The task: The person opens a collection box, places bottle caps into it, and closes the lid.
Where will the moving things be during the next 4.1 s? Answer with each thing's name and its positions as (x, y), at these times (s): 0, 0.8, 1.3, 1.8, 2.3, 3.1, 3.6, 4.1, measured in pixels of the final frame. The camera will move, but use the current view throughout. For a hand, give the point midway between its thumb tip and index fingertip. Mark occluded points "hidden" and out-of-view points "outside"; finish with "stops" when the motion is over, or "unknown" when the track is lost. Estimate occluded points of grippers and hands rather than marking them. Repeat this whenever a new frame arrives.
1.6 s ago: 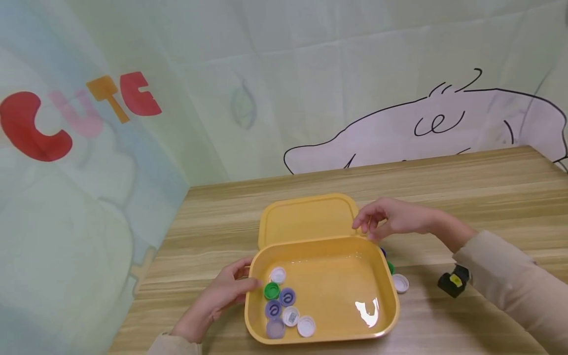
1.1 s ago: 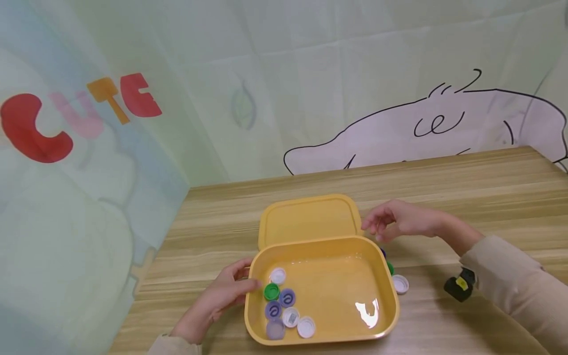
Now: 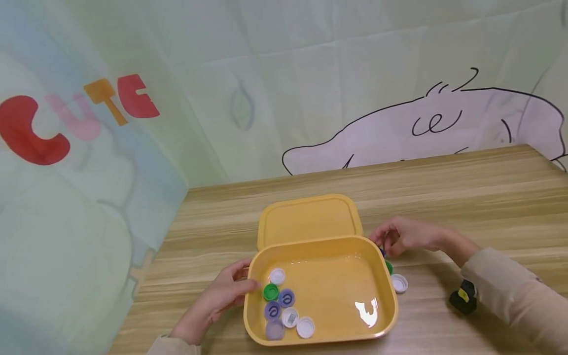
dark blue bottle cap: (382, 252) (381, 251) (379, 249) (377, 245) (377, 241) (374, 231) (369, 224) (359, 222)
right hand: (368, 250) (365, 256) (365, 254) (363, 249) (364, 244) (362, 235) (357, 228) (348, 225)

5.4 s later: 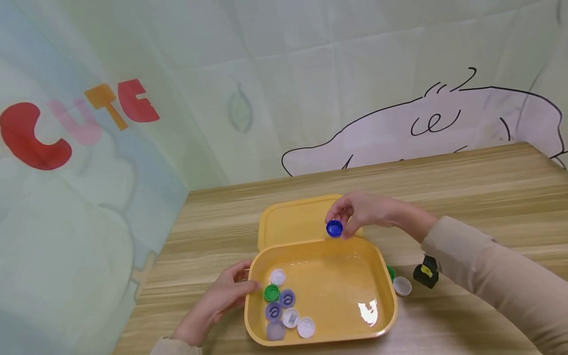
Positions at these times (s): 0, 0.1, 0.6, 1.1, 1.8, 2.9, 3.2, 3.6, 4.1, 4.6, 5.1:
dark blue bottle cap: (335, 229) (333, 229) (324, 230) (308, 235) (297, 253) (302, 291) (305, 295) (306, 302) stops
right hand: (325, 231) (324, 231) (315, 232) (299, 239) (287, 255) (294, 291) (297, 295) (298, 297) (296, 291) (290, 274) (301, 257)

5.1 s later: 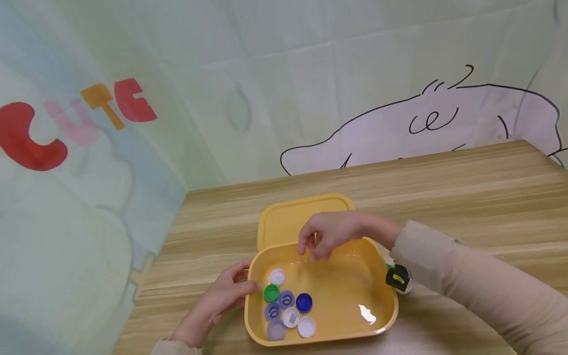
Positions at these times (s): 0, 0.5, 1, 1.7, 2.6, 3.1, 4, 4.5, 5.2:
green bottle cap: (390, 267) (390, 267) (390, 267) (390, 267) (390, 267) (389, 270) (385, 253) (386, 246) (385, 239)
right hand: (299, 256) (318, 242) (344, 234) (373, 240) (375, 263) (373, 272) (372, 255) (373, 248) (371, 241)

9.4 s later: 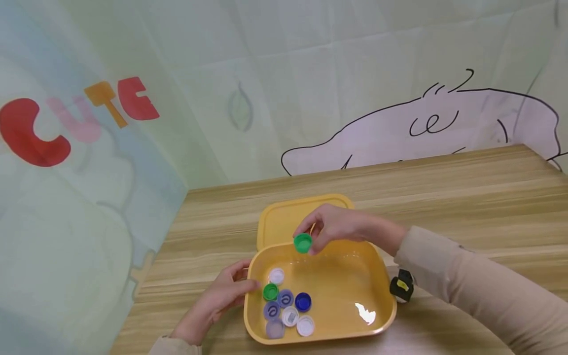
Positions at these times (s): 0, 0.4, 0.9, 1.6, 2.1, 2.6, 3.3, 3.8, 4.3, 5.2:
green bottle cap: (303, 243) (297, 246) (289, 259) (286, 270) (289, 280) stops
right hand: (293, 247) (287, 250) (279, 262) (278, 274) (282, 284) (286, 284) (284, 279) (282, 269) (283, 258) (306, 236)

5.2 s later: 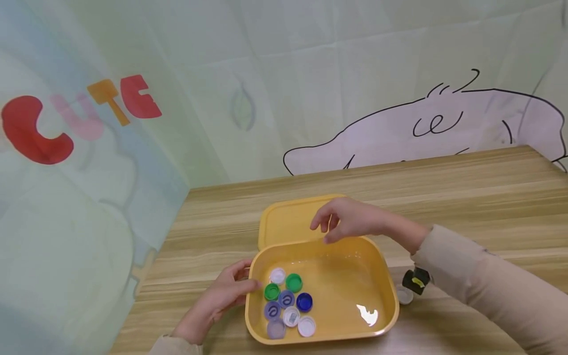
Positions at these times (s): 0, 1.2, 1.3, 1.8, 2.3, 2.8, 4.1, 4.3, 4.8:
right hand: (308, 236) (354, 226) (357, 227) (370, 238) (378, 255) (383, 264) (385, 290) stops

